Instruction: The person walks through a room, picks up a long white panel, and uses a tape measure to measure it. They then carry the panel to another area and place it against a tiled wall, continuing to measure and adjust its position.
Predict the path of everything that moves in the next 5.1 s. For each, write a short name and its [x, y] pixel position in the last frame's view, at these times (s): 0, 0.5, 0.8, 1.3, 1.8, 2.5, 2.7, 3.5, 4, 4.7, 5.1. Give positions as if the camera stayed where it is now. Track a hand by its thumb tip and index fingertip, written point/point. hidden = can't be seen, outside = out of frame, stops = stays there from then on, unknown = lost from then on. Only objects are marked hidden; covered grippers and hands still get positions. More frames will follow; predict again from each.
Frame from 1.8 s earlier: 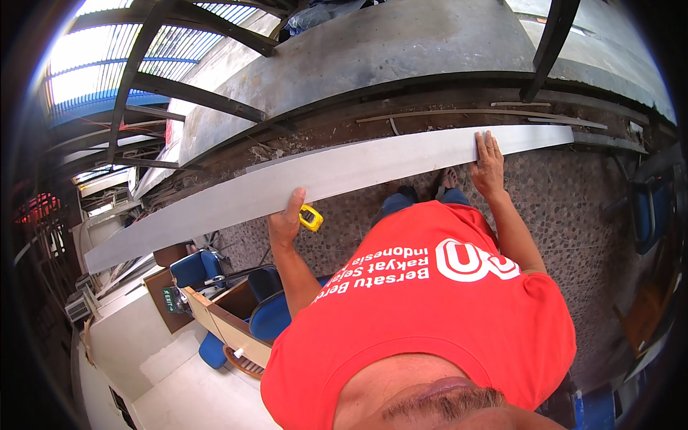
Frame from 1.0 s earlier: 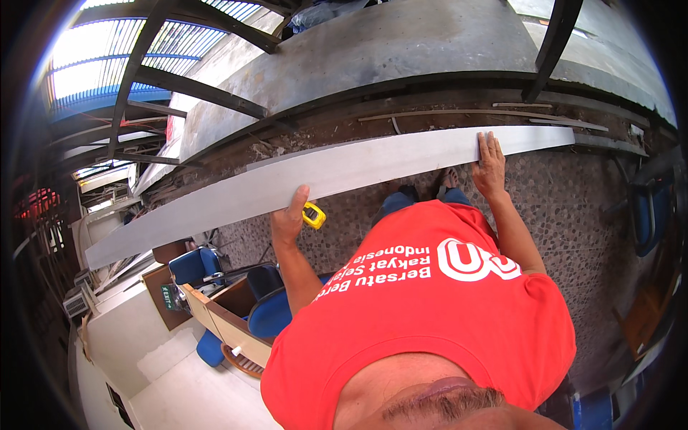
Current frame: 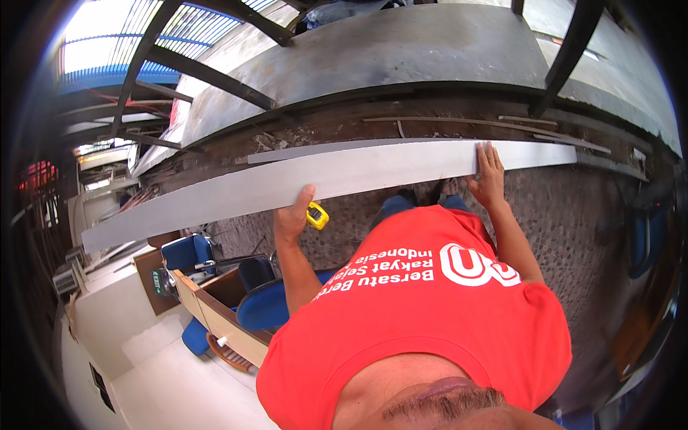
long white panel: [349, 172] [314, 194] [298, 198] [316, 200] [332, 211] [311, 215] [311, 218] [306, 207] [288, 196] [280, 209] [371, 177]
long white panel: [349, 145] [349, 145] [349, 145] [349, 145] [349, 145] [349, 145] [331, 146] [287, 150] [252, 170] [269, 206] [379, 209]
yellow tape measure: [317, 216] [320, 228] [302, 224] [303, 217] [317, 211] [326, 213] [328, 213] [337, 219] [334, 220] [333, 227] [324, 231]
left hand: [311, 187]/[307, 178] [315, 202]/[311, 195] [287, 200]/[287, 194] [299, 197]/[302, 196] [316, 197]/[319, 197] [328, 204]/[331, 206] [330, 204]/[334, 207] [332, 201]/[336, 200] [325, 196]/[324, 192] [324, 218]/[319, 192] [306, 202]/[300, 185]
right hand: [469, 174]/[481, 144] [461, 177]/[456, 144] [449, 181]/[441, 150] [433, 199]/[425, 162] [435, 200]/[427, 170] [385, 160]/[375, 139] [388, 156]/[375, 138] [385, 156]/[372, 134] [414, 179]/[397, 145] [426, 207]/[411, 166] [429, 223]/[418, 182]

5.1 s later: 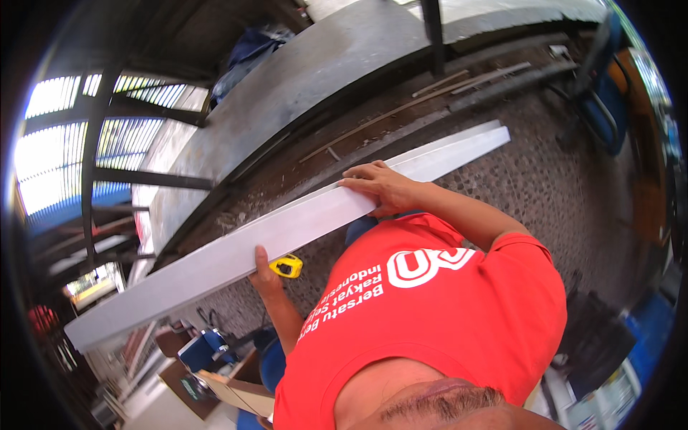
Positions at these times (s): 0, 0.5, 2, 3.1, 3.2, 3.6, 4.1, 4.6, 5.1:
long white panel: [301, 200] [320, 182] [670, 211] hidden hidden hidden hidden hidden hidden
long white panel: [304, 218] [304, 196] [595, 117] [665, 206] [666, 213] [667, 236] [669, 258] [670, 269] hidden
yellow tape measure: [286, 267] [281, 257] [672, 181] hidden hidden hidden hidden hidden hidden
left hand: [258, 246]/[250, 236] [258, 240]/[246, 222] unknown
right hand: [374, 214]/[342, 183] [404, 184]/[388, 153] [631, 225]/[660, 237] unknown

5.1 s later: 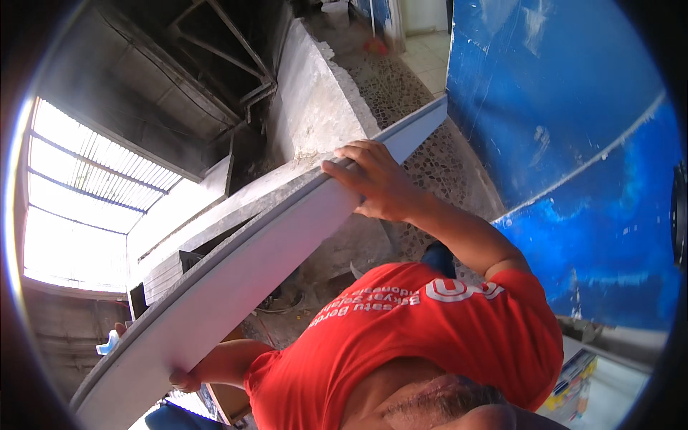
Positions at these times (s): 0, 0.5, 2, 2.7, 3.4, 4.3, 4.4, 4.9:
long white panel: [258, 220] [348, 51] outside outside outside outside outside hidden
long white panel: [272, 247] [363, 64] outside outside outside outside outside [516, 2]
yellow tape measure: hidden hidden outside outside hidden hidden outside [527, 1]
left hand: [143, 370]/[110, 348] [187, 120]/[143, 154] outside outside outside outside outside outside
right hand: [353, 205]/[324, 166] [390, 73]/[375, 34] outside outside outside outside [528, 1]/outside [536, 11]/[527, 2]

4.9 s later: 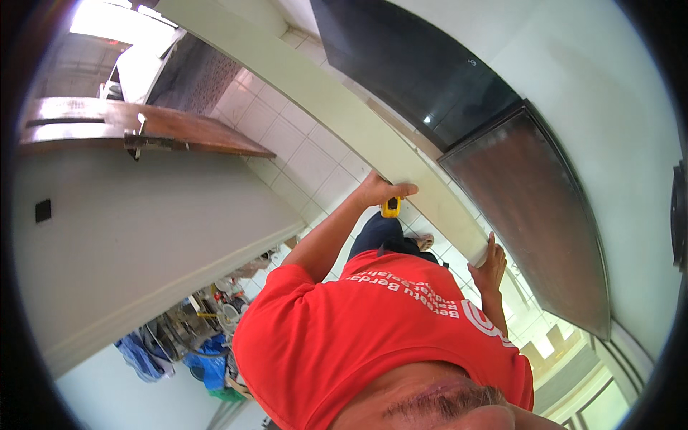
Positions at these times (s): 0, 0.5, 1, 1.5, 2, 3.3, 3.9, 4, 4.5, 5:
long white panel: hidden hidden hidden hidden hidden [447, 227] [426, 211] [424, 210] stops
long white panel: [403, 167] [407, 196] [423, 209] [423, 209] [424, 210] [430, 240] [415, 229] [416, 227] [417, 223] [414, 217]
yellow tape measure: [391, 206] [409, 235] [418, 227] [417, 223] [413, 228] [403, 235] [408, 241] [410, 240] [411, 239] [416, 236]
left hand: [413, 190]/[413, 173] [427, 216]/[422, 212] [428, 210]/[423, 215] [425, 205]/[419, 211] [419, 207]/[408, 212] [406, 218]/[404, 222] [409, 225]/[408, 229] [411, 223]/[410, 228] [413, 223]/[410, 230] [417, 218]/[416, 227]
right hand: [472, 265]/[494, 233] [478, 273]/[490, 244] [470, 258]/[477, 236] [464, 250]/[468, 231] [460, 253]/[461, 238] [456, 244]/[467, 236] [460, 242]/[467, 237] [461, 241]/[467, 238] [455, 250]/[461, 246] [452, 261]/[457, 244]

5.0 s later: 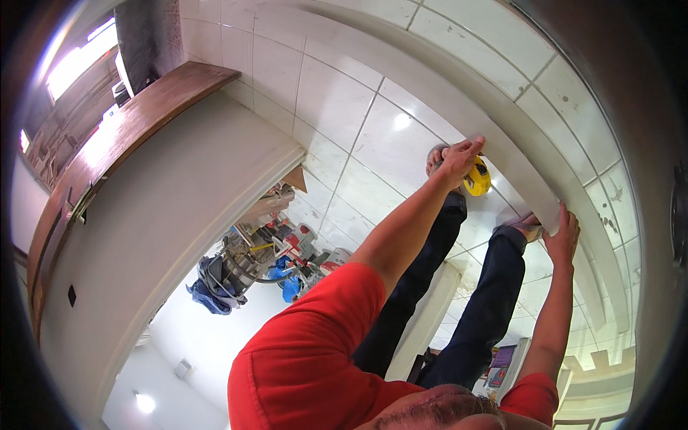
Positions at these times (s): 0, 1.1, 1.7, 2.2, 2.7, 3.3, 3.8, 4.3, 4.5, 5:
long white panel: [489, 99] [489, 99] [514, 120] [487, 91] [506, 99] [497, 93] stops
long white panel: [478, 129] [466, 141] [452, 187] [464, 157] [467, 157] [484, 113] [477, 107] [474, 103] [474, 104] [466, 96]
yellow tape measure: [476, 177] [461, 182] [480, 246] [496, 244] [484, 228] [486, 157] [472, 129] [466, 123] [465, 122] [454, 117]
left hand: [479, 136]/[481, 154] [451, 144]/[459, 160] [474, 207]/[484, 219] [499, 208]/[507, 213] [487, 189]/[496, 198] [482, 114]/[488, 135] [465, 88]/[458, 107] [452, 84]/[450, 95] [448, 82]/[448, 94] [440, 77]/[432, 89]
right hand: [547, 232]/[564, 200] [539, 200]/[558, 180] [540, 163]/[564, 144] [500, 121]/[507, 87] [526, 128]/[538, 103] [559, 221]/[574, 189] [543, 193]/[556, 163] [542, 189]/[554, 159] [543, 187]/[554, 156] [535, 181]/[546, 148]

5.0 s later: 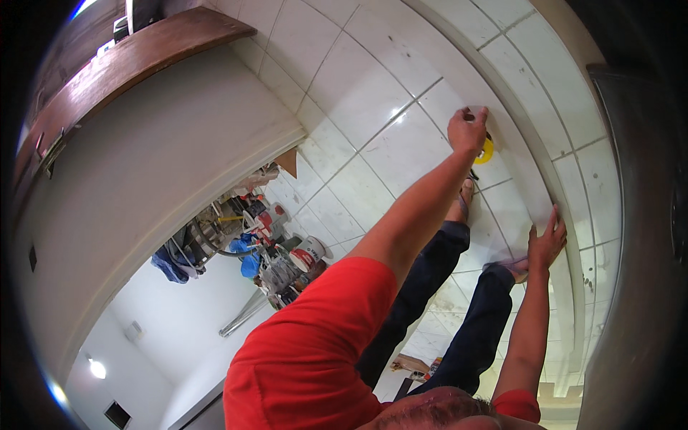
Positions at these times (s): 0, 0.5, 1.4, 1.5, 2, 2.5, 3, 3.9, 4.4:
long white panel: [501, 131] [507, 142] [526, 166] [527, 168] [520, 159] [506, 131] [504, 125] [506, 134] [514, 137]
yellow tape measure: [484, 149] [465, 123] [456, 103] [457, 103] [450, 95] [464, 97] [471, 97] [433, 58] [425, 57]
left hand: [484, 106]/[469, 113] [487, 84]/[457, 103] [482, 72]/[455, 78] [483, 72]/[456, 79] [472, 61]/[454, 72] [473, 58]/[449, 72] [474, 60]/[453, 74] [436, 18]/[422, 36] [434, 20]/[416, 34]
right hand: [536, 229]/[557, 204] [530, 224]/[556, 208] [541, 232]/[562, 215] [542, 233]/[564, 217] [542, 228]/[570, 211] [547, 235]/[569, 215] [551, 236]/[570, 218] stops

